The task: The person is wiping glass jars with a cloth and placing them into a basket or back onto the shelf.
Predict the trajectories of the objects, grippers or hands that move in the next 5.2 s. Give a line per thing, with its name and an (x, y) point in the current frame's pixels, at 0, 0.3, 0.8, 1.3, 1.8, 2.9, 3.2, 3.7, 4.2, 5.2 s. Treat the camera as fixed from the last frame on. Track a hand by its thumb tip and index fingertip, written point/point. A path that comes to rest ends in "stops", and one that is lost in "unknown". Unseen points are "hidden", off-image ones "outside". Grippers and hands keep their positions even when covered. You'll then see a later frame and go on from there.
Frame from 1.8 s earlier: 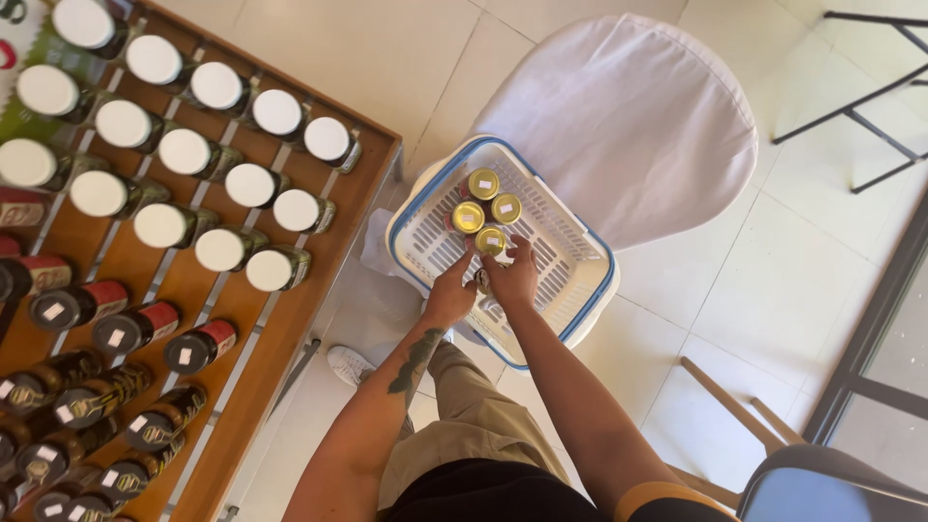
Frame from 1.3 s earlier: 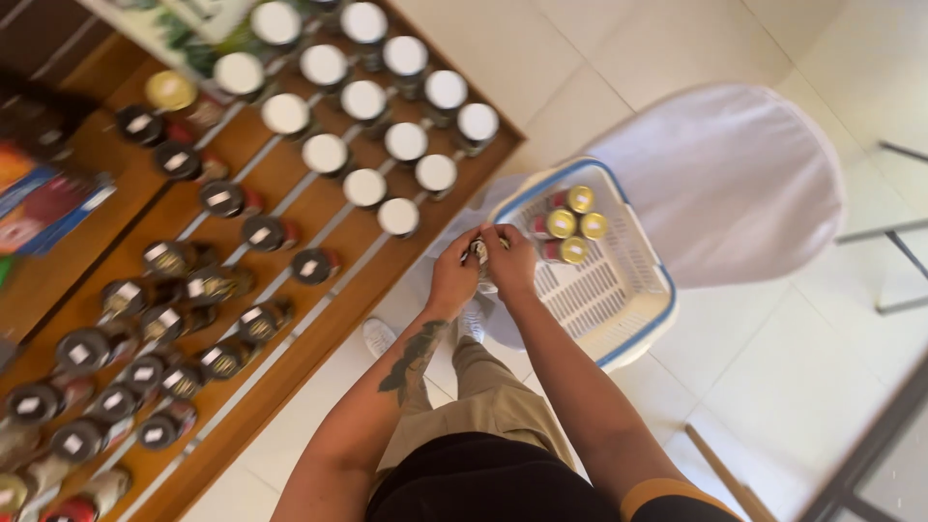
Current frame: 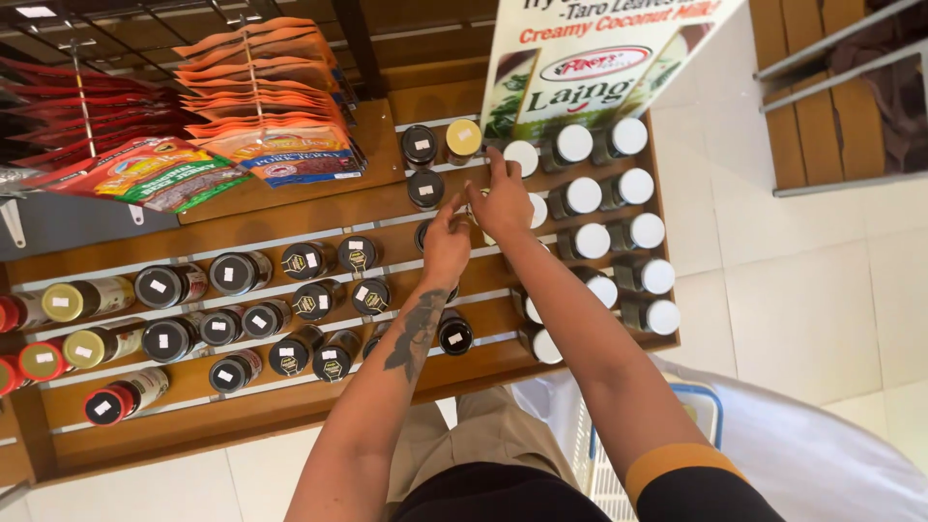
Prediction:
yellow patterned cloth: (473, 215) (486, 202) (507, 184) (479, 217) (563, 369) (667, 483) (661, 482) (651, 480) (643, 478) (534, 344)
gold-lidded jar with red label: (463, 141) (457, 134) (449, 147) (477, 188) (560, 330) (677, 467) (679, 456) (664, 444) stops
left hand: (463, 223)/(459, 195) (449, 204)/(441, 180) (447, 204)/(440, 181) (457, 219)/(455, 199) (529, 308)/(532, 289) (654, 457)/(655, 448) (655, 453)/(650, 449) (642, 446)/(634, 444) (641, 459)/(634, 457) (543, 328)/(544, 309)
right hand: (468, 187)/(491, 149) (452, 163)/(467, 117) (450, 175)/(451, 134) (469, 211)/(491, 166) (548, 353)/(591, 326) (675, 472)/(711, 472) (669, 457)/(699, 454) (653, 444)/(682, 436) (661, 460)/(687, 464) (553, 322)/(540, 317)

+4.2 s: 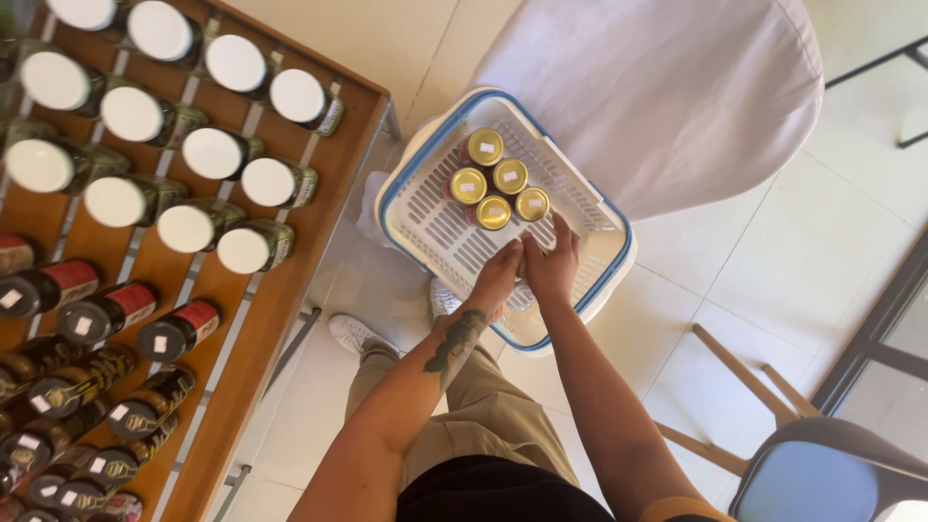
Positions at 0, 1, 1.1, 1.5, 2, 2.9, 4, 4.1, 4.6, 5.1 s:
yellow patterned cloth: (521, 270) (176, 320) (148, 335) (90, 368) (63, 373) (4, 187) (86, 213) (107, 212) (170, 225) (194, 247)
left hand: (516, 245)/(521, 242) (132, 310)/(132, 276) (101, 321)/(103, 287) (53, 364)/(56, 337) (36, 366)/(33, 337) outside outside outside (156, 250)/(125, 229) (183, 313)/(144, 274)
right hand: (526, 236)/(556, 212) (153, 283)/(152, 284) (111, 302)/(108, 298) (14, 324)/(43, 332) (69, 407)/(8, 363) (64, 239)/outside (126, 267)/(88, 240) (143, 262)/(104, 239) (200, 265)/(173, 237) (215, 293)/(185, 270)

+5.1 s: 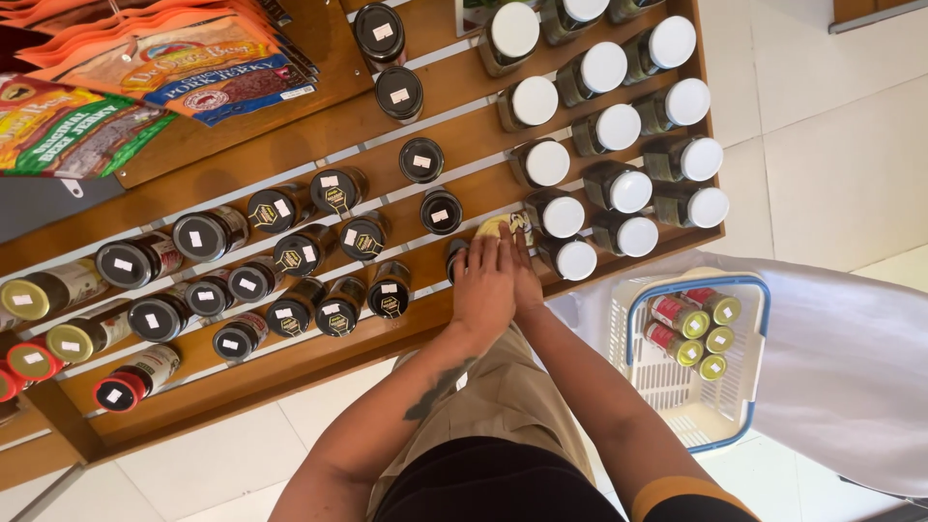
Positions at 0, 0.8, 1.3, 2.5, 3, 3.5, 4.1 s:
yellow patterned cloth: (502, 229) (500, 228) (522, 251) (695, 340) (682, 349) (673, 339) (720, 405)
gold-lidded jar with red label: (679, 348) (679, 348) (679, 348) (679, 348) (655, 329) (648, 326) (682, 374)
left hand: (501, 284)/(499, 238) (483, 297)/(471, 246) (475, 256)/(462, 216) (659, 336)/(664, 317) (658, 338)/(648, 324) (635, 340)/(627, 320) (674, 419)/(733, 378)
right hand: (482, 268)/(479, 238) (499, 271)/(487, 233) (530, 274)/(528, 241) (681, 346)/(707, 324) (672, 339)/(687, 345) (653, 331)/(679, 337) (689, 413)/(722, 380)

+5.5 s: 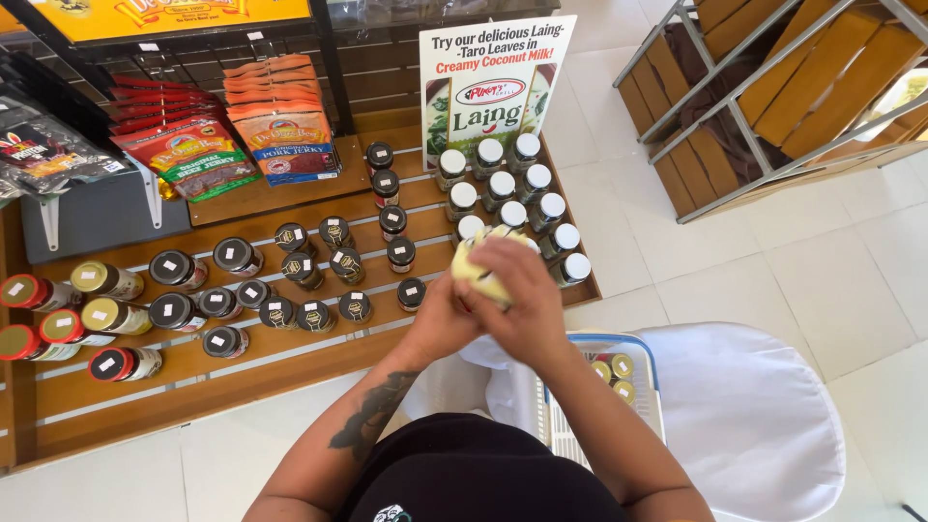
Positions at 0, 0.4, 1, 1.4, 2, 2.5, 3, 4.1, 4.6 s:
yellow patterned cloth: (483, 265) (511, 244) (489, 328) (510, 276) (507, 264) (458, 259) (529, 264) (469, 311) (453, 257)
gold-lidded jar with red label: (467, 287) (471, 263) (469, 256) (433, 241) (424, 243) (434, 239) (440, 266) (423, 247) (410, 250)
left hand: (504, 310)/(492, 266) (498, 297)/(483, 239) (493, 291)/(464, 220) (466, 264)/(440, 215) (416, 233)/(425, 206) (413, 227)/(442, 211) (467, 304)/(451, 231) (451, 271)/(419, 210) (410, 238)/(420, 212)
right hand: (462, 288)/(476, 258) (509, 262)/(520, 225) (500, 264)/(471, 261) (562, 242)/(513, 231) (496, 284)/(518, 246) (454, 290)/(456, 256) (536, 282)/(527, 240) (481, 261)/(455, 259) (440, 276)/(447, 229)

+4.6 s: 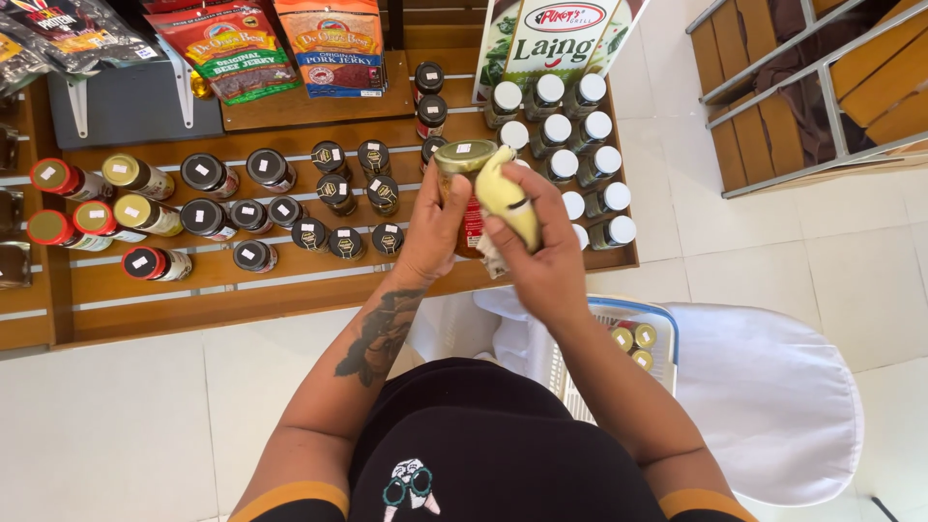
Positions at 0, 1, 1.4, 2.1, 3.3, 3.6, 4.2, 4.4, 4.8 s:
yellow patterned cloth: (506, 206) (481, 247) (444, 180) (462, 209) (490, 140) (521, 121) (505, 132) (506, 134) (482, 148)
gold-lidded jar with red label: (464, 191) (434, 183) (391, 159) (407, 138) (477, 119) (466, 123) (453, 133) (452, 135) (469, 123)
left hand: (459, 180)/(470, 152) (450, 205)/(441, 152) (400, 183)/(390, 126) (420, 161)/(404, 116) (447, 155)/(439, 110) (435, 169)/(437, 136) (433, 174)/(436, 141) (434, 174)/(436, 142) (443, 153)/(432, 129)
right hand: (489, 225)/(504, 173) (483, 213)/(471, 193) (443, 172)/(443, 131) (474, 192)/(463, 181) (479, 136)/(476, 97) (471, 137)/(468, 101) (455, 144)/(456, 113) (455, 146)/(457, 113) (488, 107)/(485, 122)

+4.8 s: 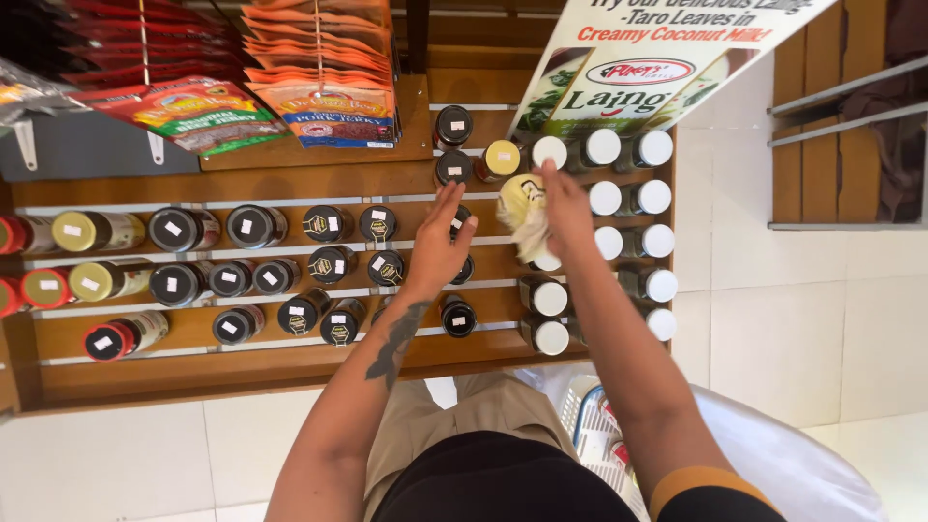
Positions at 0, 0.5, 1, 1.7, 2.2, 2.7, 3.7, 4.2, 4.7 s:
yellow patterned cloth: (525, 212) (510, 298) (564, 375) (654, 417) (652, 390) (661, 422) outside outside outside
gold-lidded jar with red label: (639, 420) (639, 420) (639, 420) (639, 420) (639, 385) (646, 415) (690, 505) (589, 518) outside
left hand: (473, 222)/(461, 185) (483, 289)/(505, 264) (554, 363)/(562, 338) (615, 413)/(608, 399) (611, 397)/(600, 382) (615, 432)/(639, 385) outside/(699, 462) outside/(600, 453) outside/(551, 496)
right hand: (541, 163)/(532, 168) (508, 301)/(517, 267) (556, 391)/(581, 359) (650, 408)/(664, 405) (639, 402)/(652, 375) (641, 437)/(666, 406) outside/(833, 521) outside outside

